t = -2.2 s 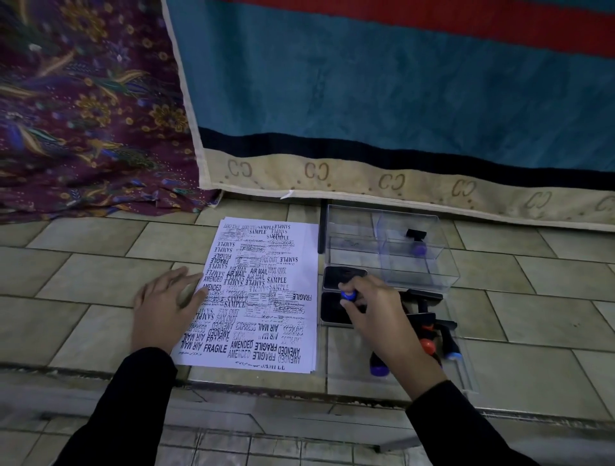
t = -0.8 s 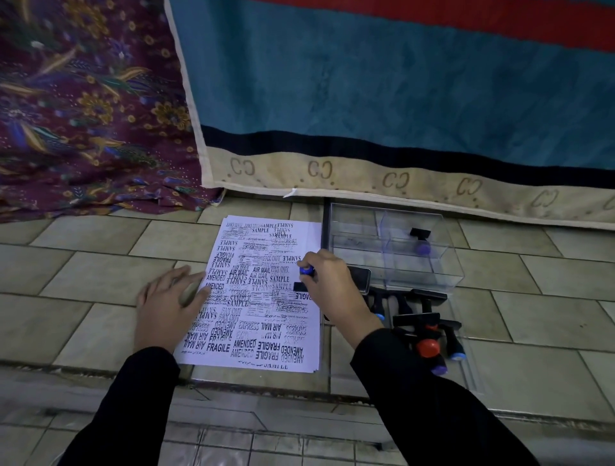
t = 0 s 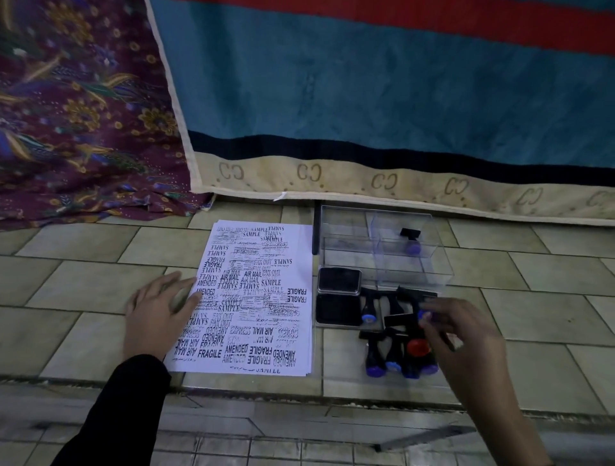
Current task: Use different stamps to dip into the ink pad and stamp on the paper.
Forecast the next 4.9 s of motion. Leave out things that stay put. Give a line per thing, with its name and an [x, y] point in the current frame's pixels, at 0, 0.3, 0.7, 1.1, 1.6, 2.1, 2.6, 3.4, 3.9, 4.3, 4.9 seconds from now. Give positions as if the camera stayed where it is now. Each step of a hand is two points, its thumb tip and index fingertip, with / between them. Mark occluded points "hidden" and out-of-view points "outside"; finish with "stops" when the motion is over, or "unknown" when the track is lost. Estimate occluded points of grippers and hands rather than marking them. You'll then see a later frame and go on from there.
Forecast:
black stamp with blue cap: [413, 318] [385, 340] stops
black stamp with purple cap: [412, 242] [412, 242] [412, 242] [412, 242] [409, 235] [406, 231] [372, 236] [337, 296] [328, 281] [294, 269] [294, 274]
right hand: [422, 326]/[419, 311] [390, 356]/[385, 348] [388, 360]/[380, 352] [423, 250]/[423, 244] [412, 233]/[424, 240] [412, 234]/[421, 236] [368, 237]/[378, 217] [333, 300]/[331, 290] [322, 281]/[322, 270] [289, 266]/[291, 260] [289, 271]/[291, 266]

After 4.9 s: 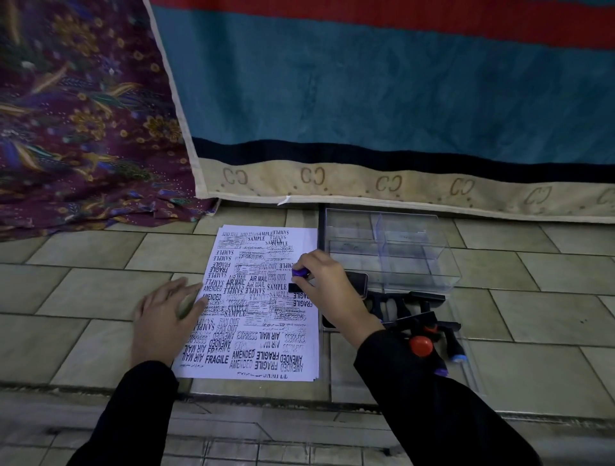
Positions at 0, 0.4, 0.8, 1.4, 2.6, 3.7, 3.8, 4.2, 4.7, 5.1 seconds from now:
black stamp with purple cap: [300, 279] [303, 265] [360, 276] [344, 296] [299, 270] [320, 250] [358, 247] [464, 319] [456, 341] [455, 342]
right hand: [294, 275]/[296, 270] [300, 260]/[302, 254] [355, 276]/[358, 266] [339, 297]/[342, 297] [294, 266]/[296, 264] [315, 253]/[321, 238] [350, 249]/[356, 225] [470, 333]/[474, 319] [456, 369]/[454, 352] [440, 326]/[434, 310]

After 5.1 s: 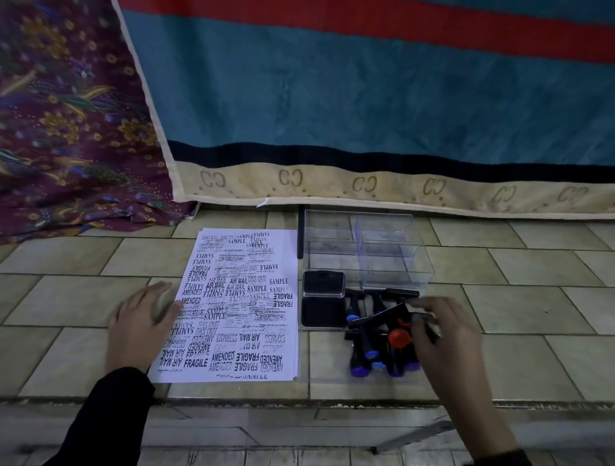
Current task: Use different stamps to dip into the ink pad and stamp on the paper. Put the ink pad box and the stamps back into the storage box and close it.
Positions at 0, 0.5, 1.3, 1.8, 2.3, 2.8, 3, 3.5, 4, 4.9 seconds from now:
Artline ink pad box: [324, 306] [319, 305] [323, 313] [323, 312] [330, 246] [330, 264] stops
black stamp with blue cap: [367, 342] [367, 342] [367, 342] [367, 342] [367, 342] [367, 342] [367, 342] [367, 342] [373, 347] [357, 224]
black stamp with purple cap: [358, 357] [358, 357] [358, 357] [358, 357] [358, 357] [358, 357] [358, 357] [358, 357] [360, 365] [321, 220]
left hand: [180, 303]/[172, 288] [178, 302]/[172, 290] [283, 308]/[284, 288] [279, 313]/[281, 297] [279, 314]/[282, 296] [279, 313]/[282, 295] [280, 313]/[282, 293] [254, 287]/[256, 272] [375, 379]/[358, 347] [325, 232]/[321, 220]
right hand: [413, 321]/[407, 305] [331, 284]/[322, 263] [339, 337]/[324, 317] [322, 323]/[310, 294] [327, 262]/[324, 234] [329, 278]/[326, 260] [329, 277]/[327, 262] [352, 284]/[347, 272] [371, 354]/[361, 335] [358, 231]/[357, 226]

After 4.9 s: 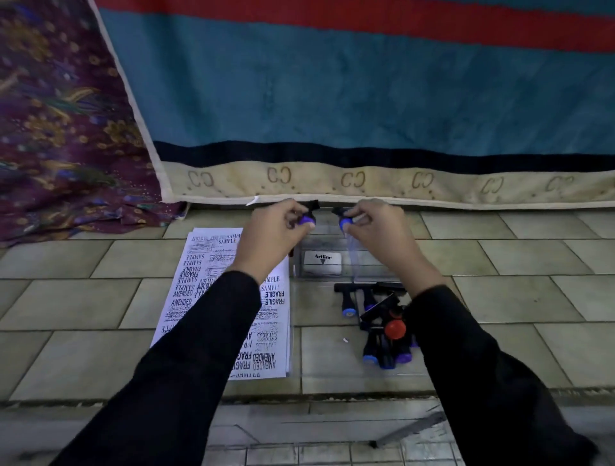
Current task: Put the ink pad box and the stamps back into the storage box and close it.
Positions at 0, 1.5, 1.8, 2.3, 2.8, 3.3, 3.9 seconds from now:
black stamp with blue cap: [344, 219] [329, 236] stops
black stamp with purple cap: [307, 215] [308, 232] stops
black stamp with light blue cap: [348, 301] [348, 301] [348, 301] [349, 303] [348, 306] [314, 221] [317, 225]
black stamp with light blue cap: [371, 349] [371, 349] [371, 349] [367, 350] [362, 349] [356, 234] [337, 226]
left hand: [313, 227]/[308, 216] [310, 225]/[305, 231] [336, 253]/[334, 242] [355, 305]/[356, 284] [354, 305]/[353, 294] [317, 226]/[320, 216] [316, 222]/[319, 219]
right hand: [345, 226]/[345, 220] [341, 221]/[334, 224] [372, 266]/[365, 260] [378, 352]/[361, 347] [363, 349]/[351, 342] [354, 238]/[353, 230] [340, 228]/[337, 227]

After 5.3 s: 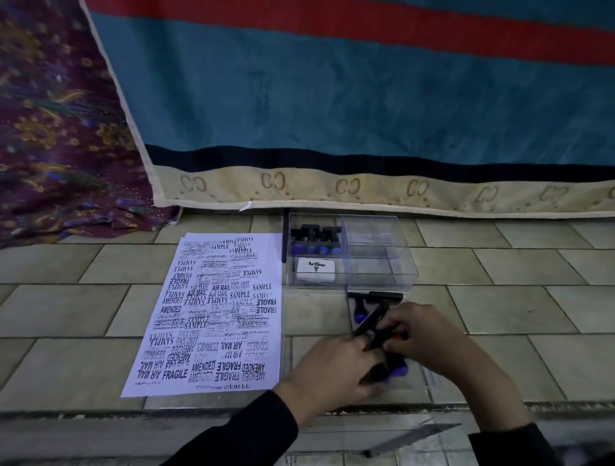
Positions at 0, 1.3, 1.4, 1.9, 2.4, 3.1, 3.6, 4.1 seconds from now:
black stamp with dark blue cap: [379, 370] [359, 232] [360, 233] [356, 238] [353, 243] stops
black stamp with red cap: [387, 329] [378, 234] [377, 234] [373, 238] [374, 244] stops
black stamp with indigo cap: [359, 309] [359, 309] [359, 309] [359, 309] [359, 309] [362, 314] [352, 308] [361, 226]
black stamp with purple cap: [397, 364] [397, 364] [397, 364] [397, 364] [397, 364] [393, 360] [379, 335] [386, 229]
left hand: [386, 382]/[384, 354] [359, 231]/[359, 226] [358, 231]/[358, 228] [368, 237]/[355, 243] [354, 269]/[355, 254] [366, 322]/[367, 302] [356, 306]/[357, 301] [366, 223]/[362, 221]
right hand: [386, 343]/[374, 330] [377, 239]/[378, 235] [377, 240]/[380, 237] [375, 236]/[376, 237] [379, 251]/[374, 241] [390, 359]/[372, 345] [401, 337]/[385, 332] [399, 233]/[387, 225]

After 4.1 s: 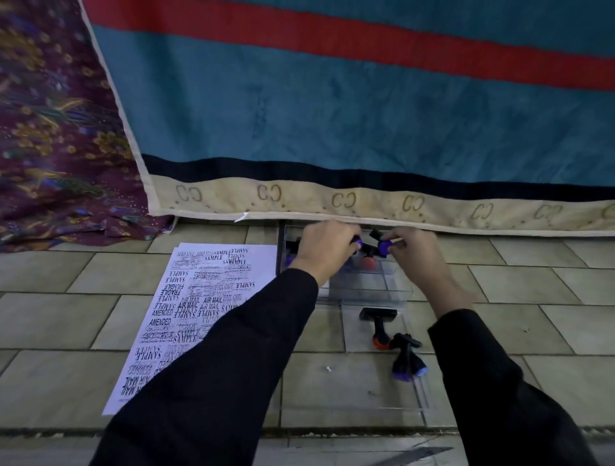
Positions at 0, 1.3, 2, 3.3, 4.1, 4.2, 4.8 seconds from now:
black stamp with purple cap: [402, 360] [402, 360] [400, 366] [386, 280] [384, 284] stops
black stamp with indigo cap: [357, 241] [359, 248] [357, 255] stops
black stamp with orange-red cap: [380, 327] [380, 327] [382, 330] [366, 276] [362, 279] [360, 284] [360, 284]
left hand: [361, 238]/[358, 236] [356, 246]/[354, 240] [384, 347]/[389, 320] [372, 278]/[367, 270] [360, 281]/[359, 260] [331, 279]/[329, 257] [231, 302]/[229, 290]
right hand: [394, 248]/[382, 240] [392, 257]/[379, 256] [401, 387]/[396, 368] [390, 281]/[382, 275] [401, 275]/[382, 273] [399, 284]/[392, 279] [407, 366]/[394, 352]

